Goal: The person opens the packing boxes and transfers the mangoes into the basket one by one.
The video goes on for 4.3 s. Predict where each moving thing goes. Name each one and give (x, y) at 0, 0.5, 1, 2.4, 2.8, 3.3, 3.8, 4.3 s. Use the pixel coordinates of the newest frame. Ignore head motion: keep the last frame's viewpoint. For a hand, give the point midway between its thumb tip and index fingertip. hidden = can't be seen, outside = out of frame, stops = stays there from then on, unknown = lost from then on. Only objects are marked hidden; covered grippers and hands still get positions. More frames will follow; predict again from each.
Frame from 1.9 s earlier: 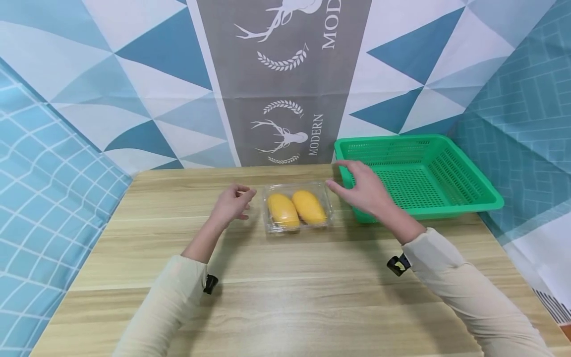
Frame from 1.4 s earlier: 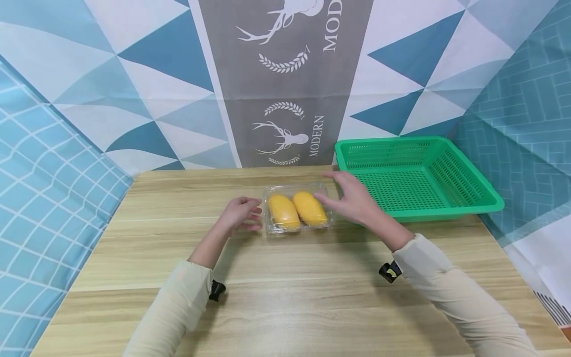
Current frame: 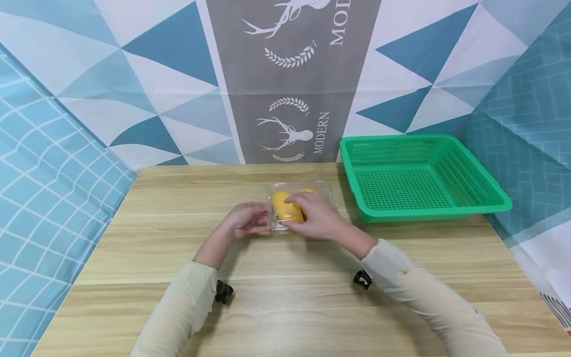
right hand: (279, 214) (269, 222) (269, 221) (273, 222) (273, 219) (274, 219) (276, 222) (302, 217)

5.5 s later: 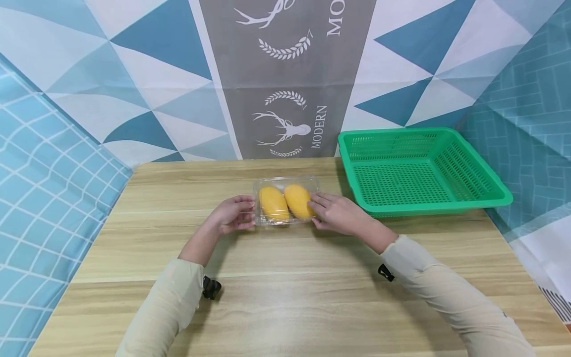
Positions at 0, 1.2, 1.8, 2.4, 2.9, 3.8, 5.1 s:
clear plastic clamshell box: (287, 201) (288, 203) (287, 203) (286, 196) (287, 191) stops
left hand: (248, 203) (244, 200) (244, 190) (244, 175) (246, 168) (246, 162) (249, 164)
right hand: (306, 211) (308, 212) (310, 197) (315, 168) (316, 159) stops

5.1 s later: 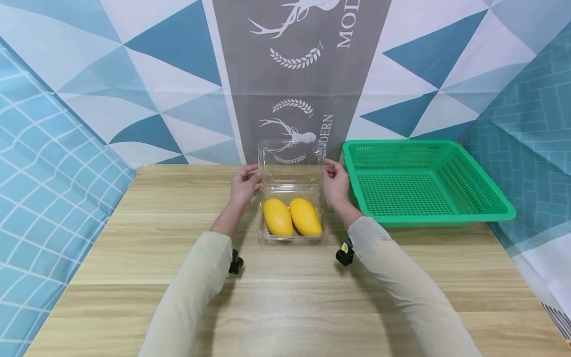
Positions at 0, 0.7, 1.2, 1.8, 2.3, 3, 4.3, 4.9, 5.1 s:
left hand: (254, 169) (253, 171) (256, 172) (255, 175) (255, 176) (257, 179) stops
right hand: (320, 165) (319, 167) (318, 171) (317, 172) (317, 175) (316, 179) stops

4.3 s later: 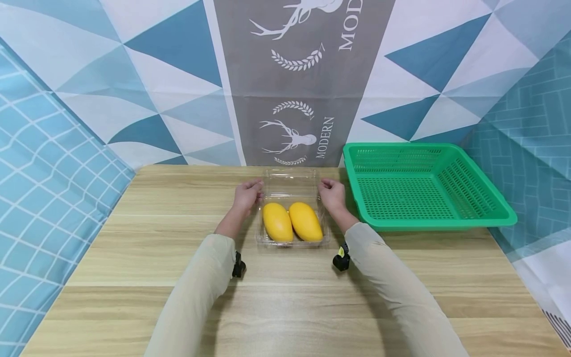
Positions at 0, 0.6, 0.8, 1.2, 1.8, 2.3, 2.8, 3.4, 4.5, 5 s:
left hand: (257, 181) (256, 182) (255, 183) (252, 185) (253, 191) (253, 194) (255, 197) (256, 199) stops
right hand: (316, 182) (315, 182) (316, 182) (317, 181) (320, 182) (318, 185) (317, 187) (313, 191) (300, 203) (296, 208)

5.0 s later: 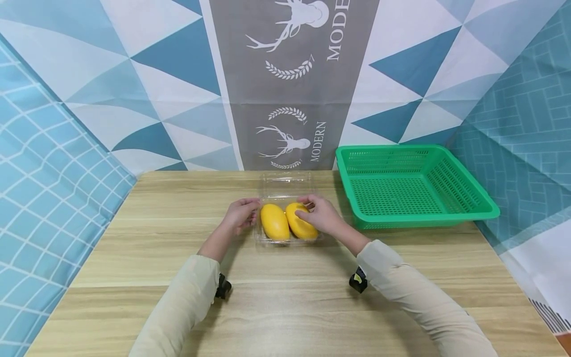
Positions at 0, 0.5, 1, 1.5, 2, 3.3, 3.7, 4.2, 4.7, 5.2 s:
yellow mango: (302, 220) (302, 220) (302, 221) (302, 220) (302, 220) (300, 212) (301, 212) (303, 208) (304, 203) (306, 200)
right hand: (291, 207) (290, 209) (288, 211) (288, 213) (289, 215) (290, 207) (291, 204) (292, 199) (293, 194) (296, 190)

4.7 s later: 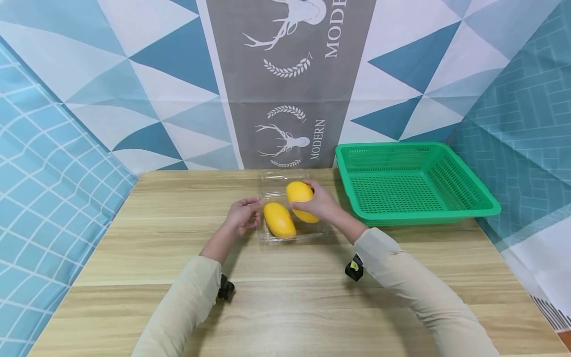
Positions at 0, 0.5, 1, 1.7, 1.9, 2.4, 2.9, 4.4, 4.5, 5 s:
yellow mango: (303, 201) (305, 199) (308, 195) (313, 194) (315, 192) (319, 190) (322, 189) (334, 183) (335, 182) (340, 179)
right hand: (292, 193) (295, 189) (298, 185) (302, 183) (305, 182) (309, 179) (312, 178) (326, 171) (327, 171) (332, 167)

